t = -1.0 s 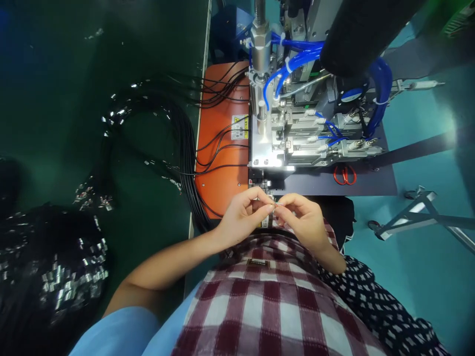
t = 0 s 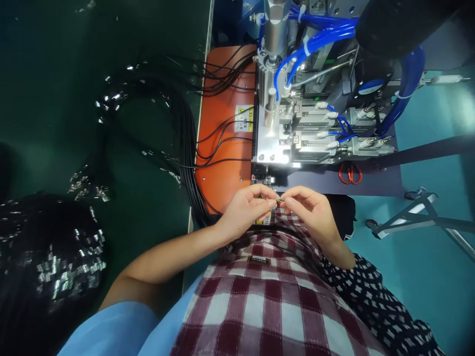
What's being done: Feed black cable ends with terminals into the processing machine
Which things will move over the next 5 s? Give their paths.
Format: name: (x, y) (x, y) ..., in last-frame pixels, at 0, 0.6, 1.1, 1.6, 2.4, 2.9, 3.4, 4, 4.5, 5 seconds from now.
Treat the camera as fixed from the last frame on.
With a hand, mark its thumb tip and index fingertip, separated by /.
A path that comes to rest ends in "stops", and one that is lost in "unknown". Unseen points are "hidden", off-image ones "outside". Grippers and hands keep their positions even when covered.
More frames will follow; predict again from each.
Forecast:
left hand: (280, 200)/(276, 199) (283, 202)/(279, 202) (282, 205)/(274, 204) (281, 202)/(272, 202) (285, 210)/(276, 208) (279, 202)/(270, 204) stops
right hand: (285, 197)/(284, 202) (286, 199)/(287, 206) (283, 200)/(286, 205) (283, 200)/(284, 206) (286, 201)/(289, 206) (282, 197)/(282, 200) (271, 205)/(272, 208) (275, 199)/(277, 203) (276, 200)/(277, 205) (276, 200)/(275, 196)

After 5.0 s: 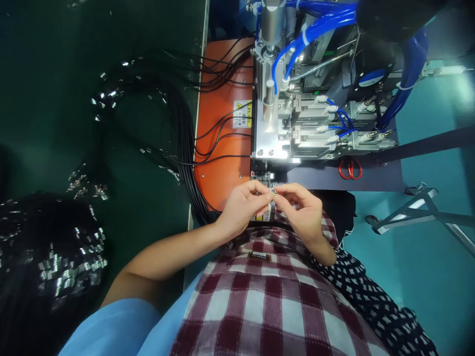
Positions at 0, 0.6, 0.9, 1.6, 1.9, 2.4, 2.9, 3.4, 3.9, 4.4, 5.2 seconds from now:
black cable with stripped wire ends: (271, 195) (275, 194) (276, 192) (268, 179) stops
left hand: (277, 194)/(267, 197) (281, 197)/(274, 195) (281, 194)/(273, 195) (262, 181)/(266, 184) (261, 177)/(266, 177) (261, 182)/(269, 176) stops
right hand: (275, 195)/(275, 192) (276, 193)/(279, 200) (278, 193)/(279, 200) (278, 176)/(281, 182) (275, 173)/(278, 179) (275, 173)/(278, 179) (275, 172)/(278, 179) (275, 173)/(278, 179) (275, 173)/(277, 180) (279, 175)/(278, 174) (280, 177)/(280, 176)

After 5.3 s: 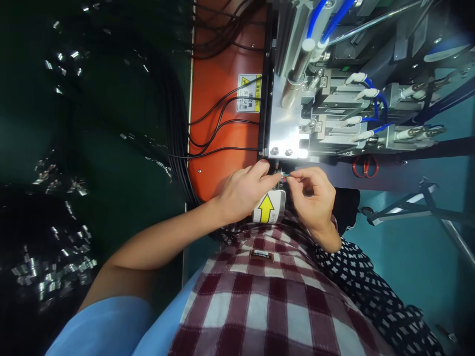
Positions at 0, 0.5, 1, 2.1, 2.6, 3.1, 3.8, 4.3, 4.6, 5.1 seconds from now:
left hand: (271, 183)/(278, 174) (270, 183)/(277, 175) (271, 183)/(278, 175) (270, 182)/(273, 177) (270, 182)/(272, 179) (264, 182)/(270, 180) (265, 183)/(270, 180) (265, 182)/(271, 178) (263, 181)/(270, 178) (261, 183)/(270, 178)
right hand: (291, 178)/(291, 178) (291, 172)/(289, 174) (288, 175)/(289, 176) (294, 173)/(293, 176) (290, 174)/(288, 177) (283, 172)/(283, 174) (293, 175)/(292, 179) (289, 177)/(287, 182) (290, 173)/(289, 180) (286, 170)/(287, 178)

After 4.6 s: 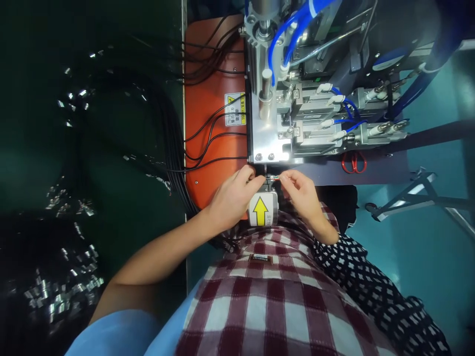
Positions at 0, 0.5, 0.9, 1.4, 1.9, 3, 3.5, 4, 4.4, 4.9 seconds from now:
black cable with stripped wire ends: (266, 179) (267, 179) (266, 180) (234, 185) (242, 181) (241, 181) (217, 159) stops
black cable with stripped wire ends: hidden hidden hidden hidden hidden hidden hidden (216, 220) (241, 207) (282, 213)
left hand: (255, 185)/(262, 182) (254, 187)/(262, 182) (251, 184)/(261, 179) (208, 200)/(219, 194) (226, 191)/(239, 174) (236, 200)/(235, 177) (235, 190)/(233, 168) (213, 229)/(208, 235) (224, 207)/(233, 203) (284, 219)/(286, 216)
right hand: (279, 175)/(279, 182) (275, 172)/(277, 180) (275, 172)/(276, 181) (275, 173)/(276, 180) (276, 173)/(276, 180) (276, 174)/(277, 180) (301, 176)/(297, 181) (314, 184)/(312, 187) (288, 207)/(286, 197) (292, 210)/(290, 204)

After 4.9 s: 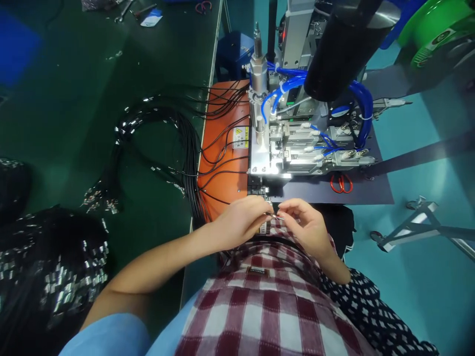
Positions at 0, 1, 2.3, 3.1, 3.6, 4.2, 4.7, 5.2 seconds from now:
black cable with stripped wire ends: (272, 215) (268, 202) stops
left hand: (272, 217)/(275, 218) (266, 204)/(269, 216) (267, 198)/(264, 203) (269, 208)/(267, 210) (268, 204)/(264, 207) stops
right hand: (280, 213)/(279, 209) (271, 203)/(274, 202) (271, 195)/(272, 197) (269, 198)/(271, 205) (271, 204)/(272, 207) stops

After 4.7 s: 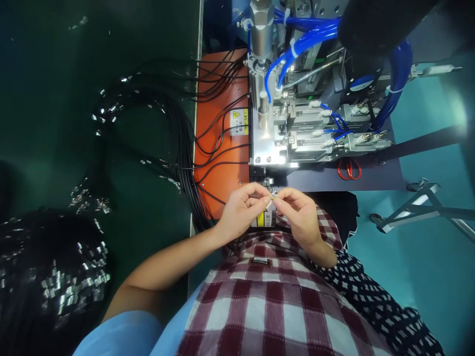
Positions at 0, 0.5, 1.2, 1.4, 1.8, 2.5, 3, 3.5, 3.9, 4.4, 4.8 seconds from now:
black cable with stripped wire ends: (270, 198) (272, 197) (270, 198) (270, 197) (271, 198) (273, 198) (268, 196) (267, 181) stops
left hand: (277, 197)/(270, 200) (278, 198)/(271, 201) (277, 196)/(269, 201) (277, 197)/(269, 202) (272, 201)/(271, 201) (276, 199)/(271, 201) (270, 200)/(268, 198) (258, 186)/(265, 182) stops
right hand: (274, 199)/(276, 201) (275, 200)/(277, 203) (274, 198)/(276, 202) (274, 197)/(274, 199) (273, 198)/(277, 205) (276, 199)/(278, 207) (281, 194)/(283, 200) (275, 179)/(277, 184) stops

